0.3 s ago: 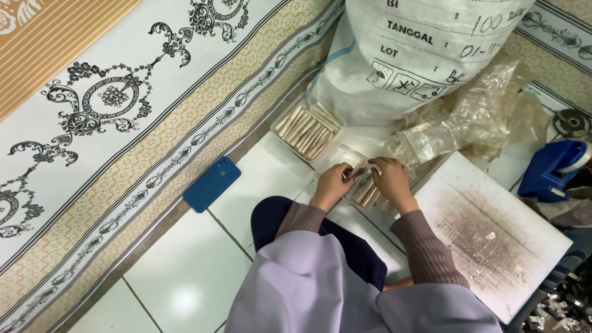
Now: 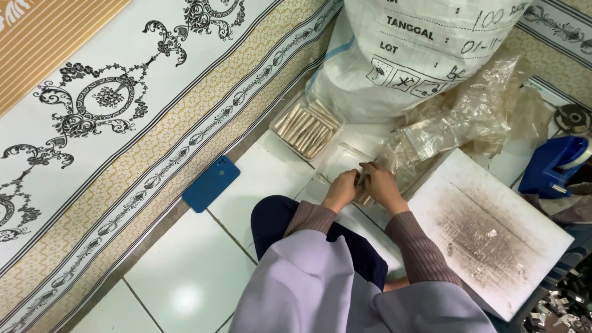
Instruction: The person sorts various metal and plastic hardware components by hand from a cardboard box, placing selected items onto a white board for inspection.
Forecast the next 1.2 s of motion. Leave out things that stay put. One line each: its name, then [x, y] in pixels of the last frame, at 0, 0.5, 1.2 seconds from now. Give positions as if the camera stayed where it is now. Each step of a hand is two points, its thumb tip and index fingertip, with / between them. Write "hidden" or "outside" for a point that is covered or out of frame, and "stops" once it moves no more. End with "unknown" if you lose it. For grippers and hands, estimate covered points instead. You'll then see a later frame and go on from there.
left hand: [357, 183]/[357, 177] [367, 203]/[354, 197] [368, 195]/[361, 185]
right hand: [368, 177]/[361, 166] [373, 176]/[373, 166] [373, 189]/[371, 171]

